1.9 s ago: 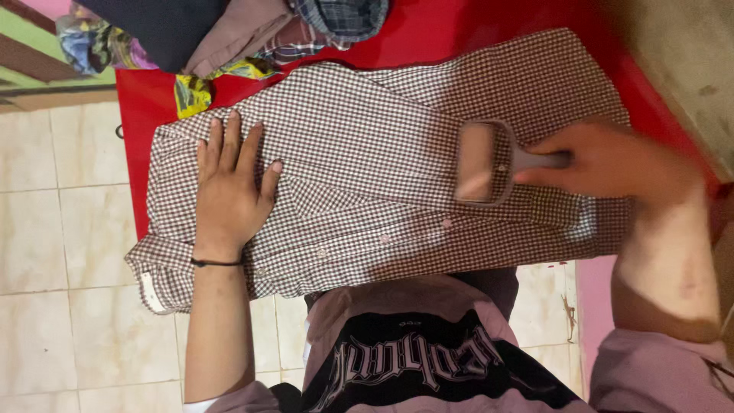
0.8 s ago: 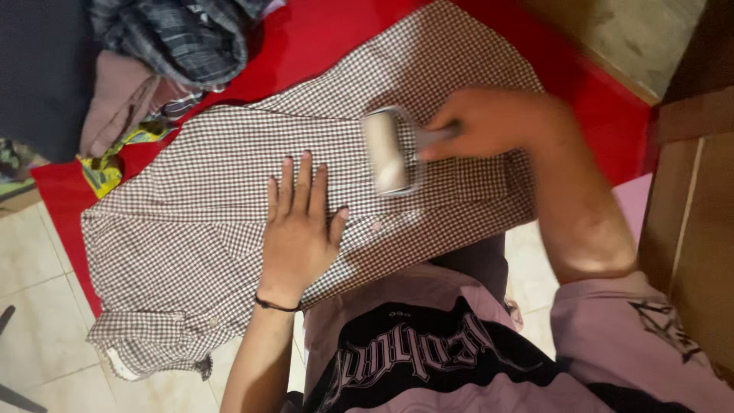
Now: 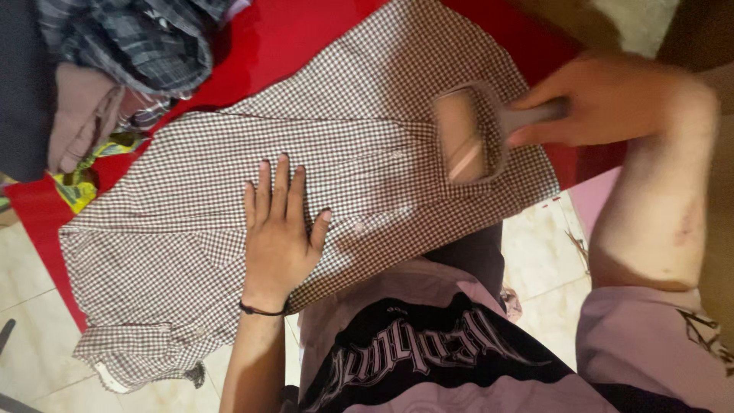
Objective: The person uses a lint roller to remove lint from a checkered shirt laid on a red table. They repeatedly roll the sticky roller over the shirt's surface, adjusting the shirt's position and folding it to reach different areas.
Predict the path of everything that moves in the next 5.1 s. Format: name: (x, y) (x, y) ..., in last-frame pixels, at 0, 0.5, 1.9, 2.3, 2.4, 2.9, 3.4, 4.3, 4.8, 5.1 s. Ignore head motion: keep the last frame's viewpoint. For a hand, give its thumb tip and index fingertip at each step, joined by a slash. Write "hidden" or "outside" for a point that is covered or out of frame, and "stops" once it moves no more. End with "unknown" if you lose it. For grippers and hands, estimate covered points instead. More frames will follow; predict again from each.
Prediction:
gray lint roller: (482, 130) (469, 160) (319, 133) (338, 141) (328, 143) (232, 148) (147, 185) (162, 207) (88, 260) (157, 213)
left hand: (328, 213)/(298, 173) (327, 212)/(295, 172) (224, 204)/(179, 170) (224, 216)/(166, 185) (196, 235)/(160, 203) (142, 253)/(84, 232) (120, 272)/(80, 247) (100, 298)/(66, 276) (147, 326)/(92, 320) (147, 329)/(91, 324)
right hand: (514, 152)/(516, 133) (492, 172)/(495, 152) (335, 156)/(366, 151) (347, 162)/(376, 152) (346, 164)/(383, 149) (254, 168)/(288, 146) (173, 195)/(196, 172) (178, 217)/(193, 184) (109, 268)/(126, 230) (170, 225)/(186, 192)

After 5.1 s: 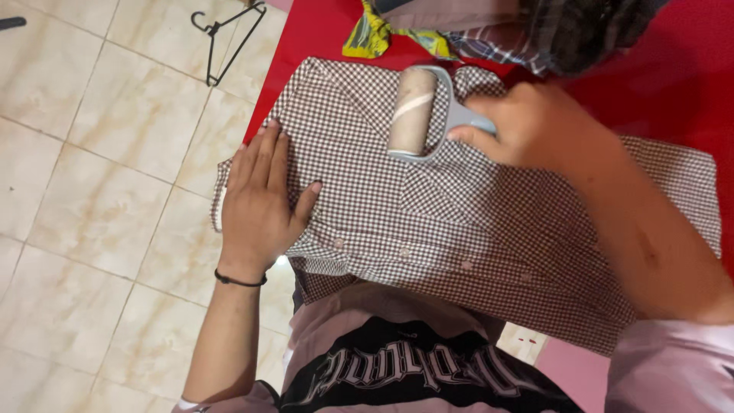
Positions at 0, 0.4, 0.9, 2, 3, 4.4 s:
gray lint roller: (429, 114) (363, 109) (400, 122) (557, 210) (579, 224) (608, 259)
left hand: (317, 184)/(278, 135) (298, 170)/(279, 129) (335, 128)/(352, 88) (444, 135)/(421, 68) (503, 170)/(502, 112) (502, 221)/(510, 170)
right hand: (443, 135)/(458, 121) (382, 137)/(402, 120) (424, 153)/(443, 148) (575, 243)/(587, 247) (601, 258)/(607, 273) (642, 268)/(652, 304)

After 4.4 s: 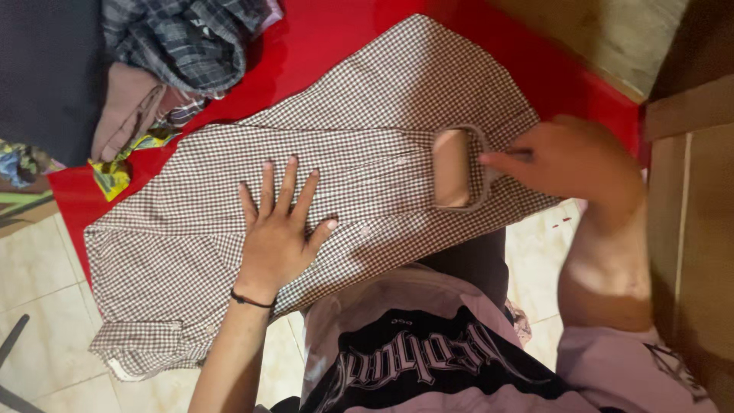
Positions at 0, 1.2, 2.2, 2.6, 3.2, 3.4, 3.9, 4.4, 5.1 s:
gray lint roller: (468, 166) (454, 163) (420, 147) outside outside outside outside stops
brown and white checkered shirt: (327, 206) (327, 206) (327, 206) (327, 206) (327, 206) (327, 206) (322, 167) (308, 170) (303, 169)
left hand: (335, 223)/(314, 175) (234, 285)/(187, 254) (206, 230)/(160, 204) (364, 60)/(348, 15) outside outside (114, 198)/(87, 186) (110, 197)/(85, 185) (74, 231)/(64, 216)
right hand: (487, 159)/(533, 176) (491, 155)/(501, 161) (457, 160)/(467, 121) (429, 40)/(436, 7) outside outside (388, 45)/(380, 8) (397, 47)/(406, 32) (435, 10)/outside

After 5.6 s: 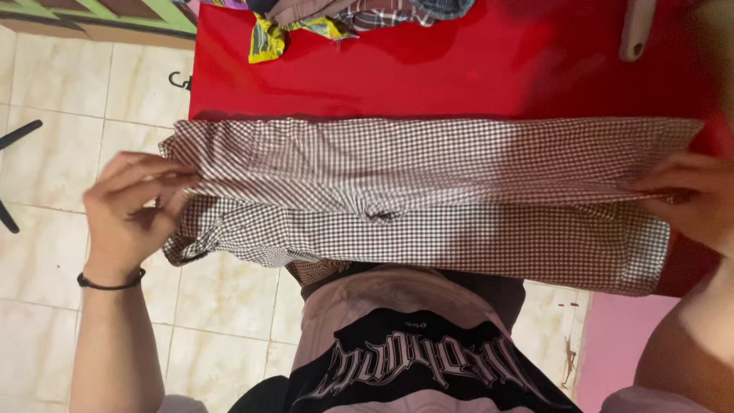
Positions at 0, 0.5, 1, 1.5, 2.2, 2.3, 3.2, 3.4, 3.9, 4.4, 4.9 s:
gray lint roller: (639, 24) (639, 24) (639, 24) (639, 24) outside outside (349, 79) (387, 83) (286, 66) (243, 72) (282, 82)
brown and white checkered shirt: (419, 197) (429, 201) (417, 198) (445, 168) (440, 164) stops
left hand: (188, 192)/(194, 183) (217, 221)/(217, 198) (321, 197)/(273, 127) (367, 139)/(318, 58) (628, 12)/outside (631, 15)/outside (279, 127)/(253, 84) (274, 127)/(243, 83) (267, 125)/(223, 82) (227, 118)/(215, 87) (254, 106)/(248, 79)
right hand: (632, 196)/(626, 178) (609, 241)/(613, 219) (499, 201)/(532, 138) (546, 149)/(582, 89) outside outside (399, 95)/(387, 56) (437, 101)/(425, 58) (336, 87)/(325, 44) (294, 84)/(281, 46) (333, 100)/(318, 60)

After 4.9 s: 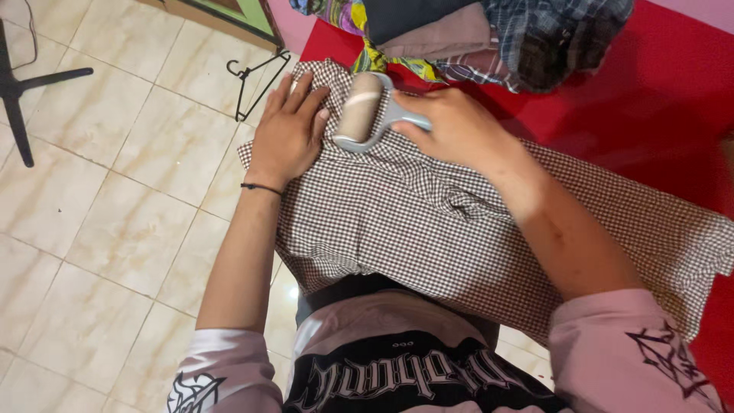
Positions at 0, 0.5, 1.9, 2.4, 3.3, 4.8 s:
gray lint roller: (375, 112) (477, 153) (507, 172) (556, 194) (444, 145) (492, 139)
left hand: (323, 117)/(325, 93) (335, 114)/(325, 86) (369, 122)/(365, 96) (380, 131)/(374, 95) (339, 141)/(332, 100) (428, 134)/(426, 97)
right hand: (399, 136)/(396, 99) (496, 174)/(489, 134) (528, 192)/(515, 157) (574, 219)/(565, 178) (460, 165)/(460, 129) (513, 165)/(510, 124)

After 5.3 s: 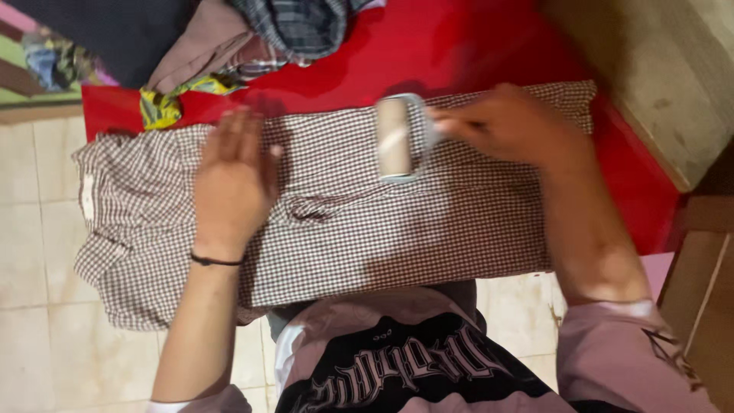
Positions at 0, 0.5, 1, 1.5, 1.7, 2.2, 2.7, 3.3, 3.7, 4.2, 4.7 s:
gray lint roller: (412, 134) (517, 124) (523, 116) (503, 111) (552, 120) (558, 125) (493, 97) (568, 95) (535, 94) (528, 87) (543, 94)
left hand: (279, 155)/(255, 120) (341, 157)/(317, 109) (421, 155)/(407, 105) (421, 152)/(407, 102) (421, 152)/(407, 103) (425, 154)/(413, 103) (425, 155)/(414, 104) (423, 154)/(409, 103) stops
right hand: (443, 132)/(434, 123) (545, 122)/(540, 115) (554, 113)/(572, 113) (530, 110)/(543, 111) (587, 117)/(605, 119) (586, 121)/(604, 134) (526, 88)/(546, 91) (596, 95)/(623, 105) (571, 93)/(591, 97) (567, 86)/(581, 99) (577, 95)/(594, 102)

